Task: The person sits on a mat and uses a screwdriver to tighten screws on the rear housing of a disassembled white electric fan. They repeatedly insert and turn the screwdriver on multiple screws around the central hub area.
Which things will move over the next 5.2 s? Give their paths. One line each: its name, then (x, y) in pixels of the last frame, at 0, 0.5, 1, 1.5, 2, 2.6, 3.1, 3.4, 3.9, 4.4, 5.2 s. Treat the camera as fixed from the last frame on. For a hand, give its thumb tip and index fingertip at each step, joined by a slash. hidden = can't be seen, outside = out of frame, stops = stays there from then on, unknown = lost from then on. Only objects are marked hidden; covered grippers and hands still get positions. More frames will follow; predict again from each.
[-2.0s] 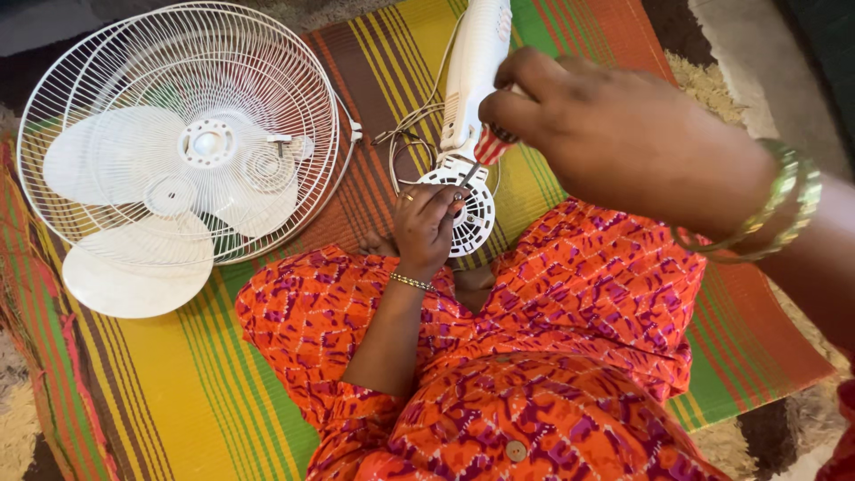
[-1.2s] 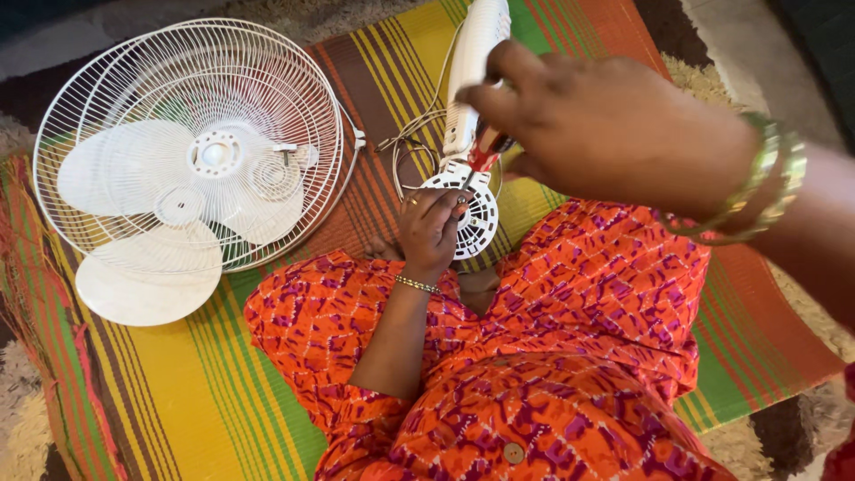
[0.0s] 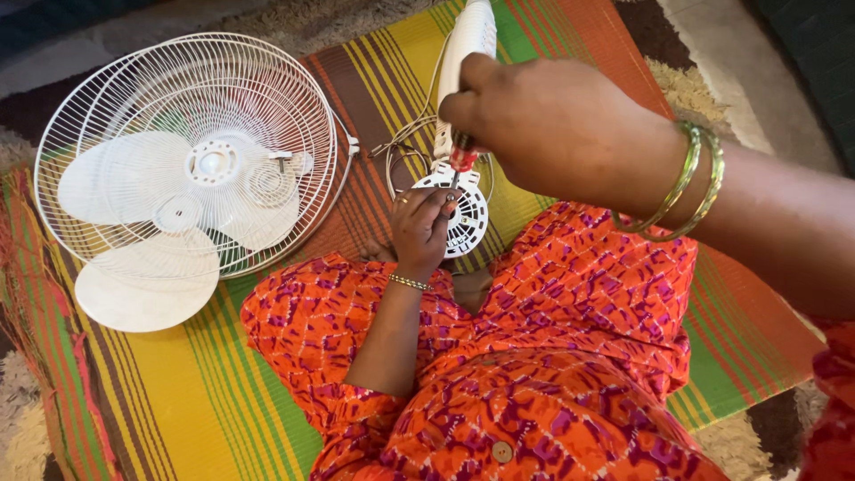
screwdriver with stars-and-stripes handle: (464, 150) (482, 137) (479, 153) (480, 146) (473, 145) (489, 167) (473, 168) (441, 144) (472, 123) (484, 120) (466, 119)
white fan motor housing with stand: (448, 160) (452, 155) (451, 158) (455, 155) (448, 160) (436, 171) (421, 155) (427, 166) stops
left hand: (455, 201)/(456, 192) (457, 202)/(455, 190) (407, 182)/(407, 167) (405, 182)/(403, 170) (389, 186)/(401, 179) (404, 188)/(406, 173) (510, 191)/(479, 144) (477, 172)/(475, 124) (501, 134)/(483, 99) (504, 125)/(482, 109) (499, 138)/(496, 100)
right hand: (492, 143)/(483, 124) (499, 145)/(477, 95) (470, 153)/(528, 119) (508, 131)/(494, 96) (476, 139)/(498, 74) (472, 157)/(523, 92) (431, 183)/(455, 120) (458, 161)/(439, 100) (454, 151)/(487, 89) (459, 119)/(487, 95) (468, 152)/(457, 88)

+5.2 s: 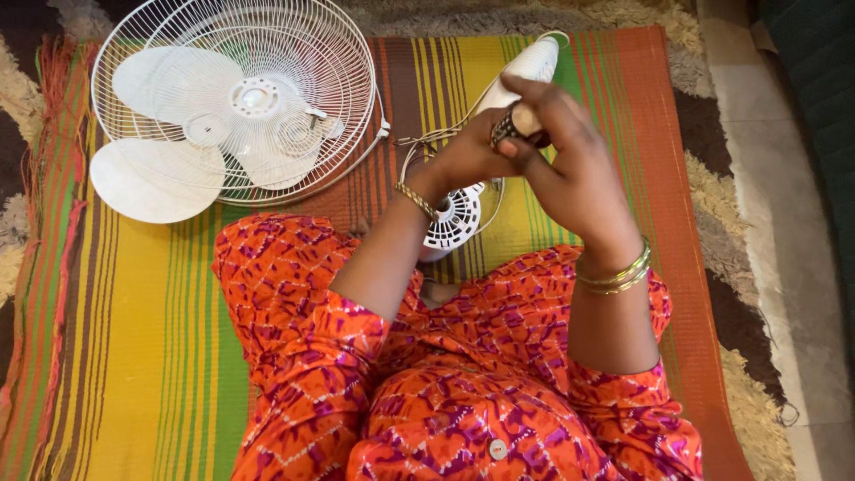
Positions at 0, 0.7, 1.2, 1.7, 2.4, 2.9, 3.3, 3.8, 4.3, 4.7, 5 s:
screwdriver with stars-and-stripes handle: (512, 130) (490, 129) (507, 151) (497, 152) (513, 133) (532, 161) (650, 164) (735, 209) (653, 206) (525, 191) (518, 181)
white fan motor housing with stand: (468, 180) (468, 180) (468, 180) (468, 180) (468, 180) (512, 164) (514, 154) (518, 178) (483, 159) (461, 157) (460, 154)
left hand: (533, 164)/(542, 133) (508, 160)/(492, 135) (482, 189)/(494, 185) (475, 167)/(488, 146) (502, 182)/(508, 154) (536, 196)/(535, 172) (529, 196)/(517, 153) (535, 253)/(542, 239) (451, 225)/(460, 201) (442, 228)/(447, 200) (438, 222)/(449, 201)
right hand: (505, 148)/(516, 85) (508, 138)/(519, 61) (546, 153)/(472, 152) (523, 112)/(523, 109) (473, 124)/(505, 90) (510, 122)/(537, 118) (735, 157)/(712, 150) (831, 205)/(823, 206) (736, 193)/(720, 183) (560, 176)/(562, 164) (545, 161)/(548, 154)

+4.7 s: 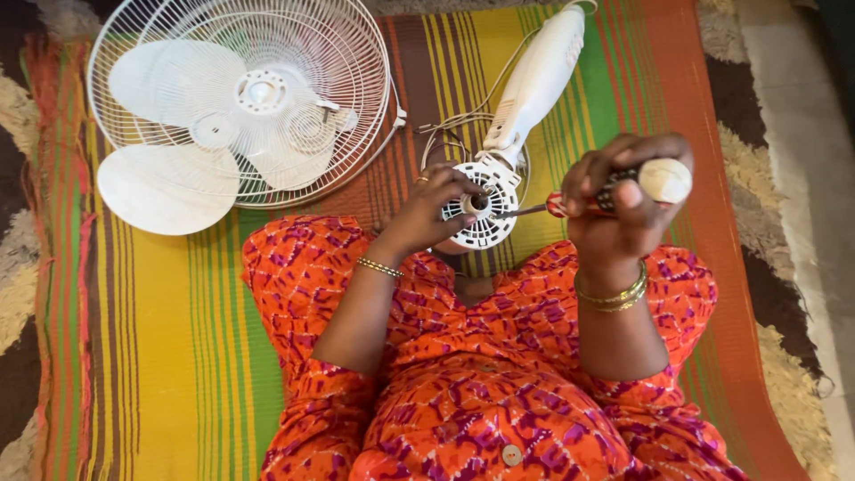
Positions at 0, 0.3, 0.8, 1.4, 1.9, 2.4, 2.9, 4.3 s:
screwdriver with stars-and-stripes handle: (588, 202) (577, 188) (573, 186) (558, 152) (582, 154) (587, 148) (573, 152) (575, 157)
white fan motor housing with stand: (500, 152) (500, 151) (499, 149) (505, 148) (507, 149) (508, 149) (510, 153) (529, 162)
left hand: (475, 225)/(479, 194) (471, 219)/(482, 195) (469, 218)/(482, 182) (472, 215)/(487, 180) (473, 211)/(486, 180) (473, 212)/(484, 181) (474, 212)/(484, 183) (567, 195)/(561, 136)
right hand: (635, 187)/(632, 169) (614, 166)/(613, 154) (614, 177)/(608, 149) (569, 136)/(619, 83) (596, 123)/(625, 81) (586, 147)/(619, 87) (582, 157)/(598, 88) (598, 138)/(632, 98)

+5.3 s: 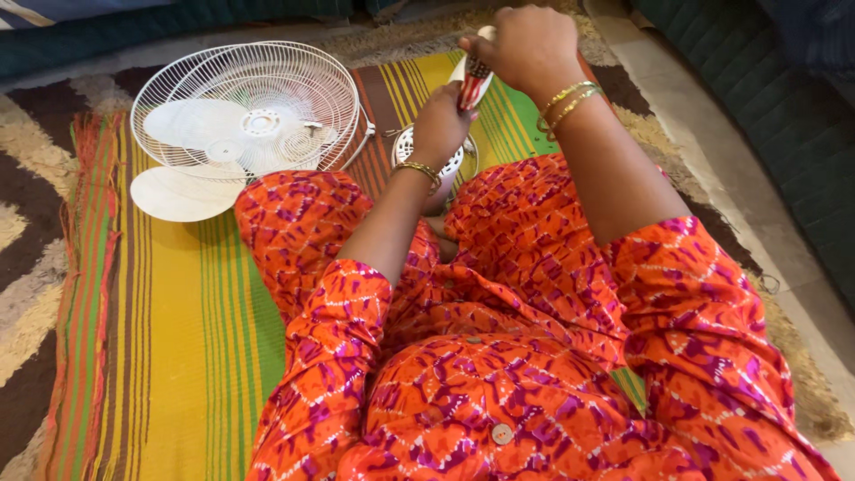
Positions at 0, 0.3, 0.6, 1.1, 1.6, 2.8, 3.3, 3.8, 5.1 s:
screwdriver with stars-and-stripes handle: (472, 88) (470, 102) (454, 116) (449, 123) (453, 125) (423, 96) (433, 95) (410, 86) (436, 90)
white fan motor housing with stand: (441, 134) (431, 133) (434, 137) (435, 138) (427, 140) (450, 147) stops
left hand: (473, 113)/(464, 96) (465, 129)/(465, 124) (463, 148)/(461, 145) (458, 166)/(455, 164) (458, 176)/(463, 164) (427, 175)/(417, 163) stops
right hand: (467, 47)/(507, 34) (471, 80)/(476, 54) (446, 94)/(470, 63) (442, 113)/(459, 68) (470, 122)/(465, 85) (470, 125)/(474, 100) (473, 111)/(485, 87) (453, 124)/(448, 84) (448, 100)/(467, 50)

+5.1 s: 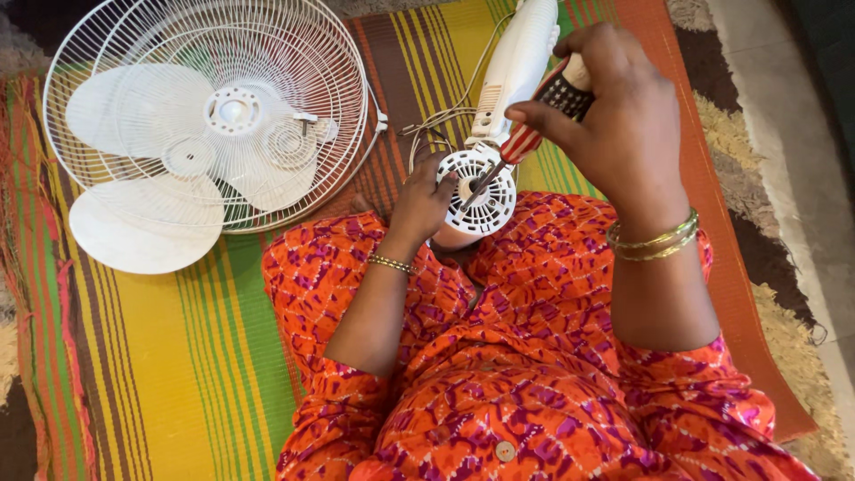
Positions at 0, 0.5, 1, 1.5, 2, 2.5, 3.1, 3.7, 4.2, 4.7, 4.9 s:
screwdriver with stars-and-stripes handle: (526, 135) (526, 131) (524, 147) (517, 130) (696, 45) (645, 119) (628, 138) stops
white fan motor housing with stand: (489, 136) (488, 139) (486, 138) (488, 141) (490, 143) (488, 139) (485, 148) (473, 149) (470, 155) stops
left hand: (454, 174)/(443, 153) (454, 176)/(444, 154) (449, 172)/(440, 154) (445, 170)/(444, 156) (446, 179)/(443, 162) (442, 182)/(451, 153) (436, 189)/(456, 166) (425, 186)/(446, 174) (430, 192)/(451, 180) stops
right hand: (521, 118)/(563, 48) (519, 113)/(554, 59) (524, 134)/(556, 86) (539, 94)/(569, 72) (736, 61)/(769, 58) (647, 132)/(660, 135) (592, 137)/(600, 138) (439, 187)/(438, 177) (455, 204)/(450, 206) (454, 204)/(444, 200) (444, 204)/(451, 204)

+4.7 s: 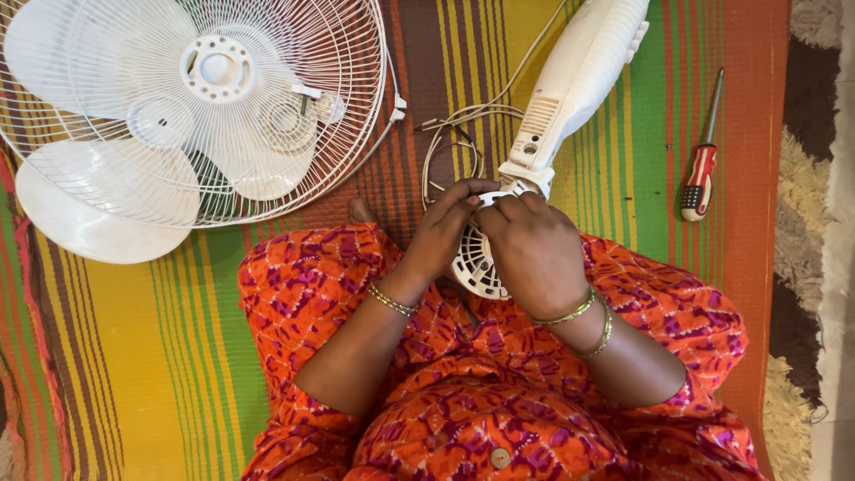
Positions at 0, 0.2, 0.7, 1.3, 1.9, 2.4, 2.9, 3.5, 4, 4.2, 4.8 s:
screwdriver with stars-and-stripes handle: (701, 160) (701, 160) (701, 160) (724, 136) (832, 110) (668, 233) (655, 234) (662, 236) (622, 211) (617, 194) (620, 157)
white fan motor housing with stand: (528, 170) (527, 169) (531, 168) (545, 154) (551, 152) (547, 141) (546, 144) (546, 143) (545, 141) (543, 138) (546, 133)
left hand: (470, 201)/(496, 189) (469, 202)/(495, 188) (485, 215)/(494, 183) (495, 204)/(507, 166) (503, 199)/(514, 160) (491, 190)/(511, 158) (495, 192)/(514, 159) (499, 188)/(514, 160) (492, 187)/(515, 158) (489, 181)/(516, 155) (490, 157)/(515, 145)
right hand: (499, 232)/(488, 225) (486, 228)/(494, 230) (757, 126)/(784, 121) (692, 169)/(722, 160) outside/(838, 149) (784, 248)/(768, 204) (752, 242)/(745, 188) (763, 225)/(751, 192) (618, 202)/(659, 163) (612, 142)/(716, 113) (710, 114)/(722, 86)

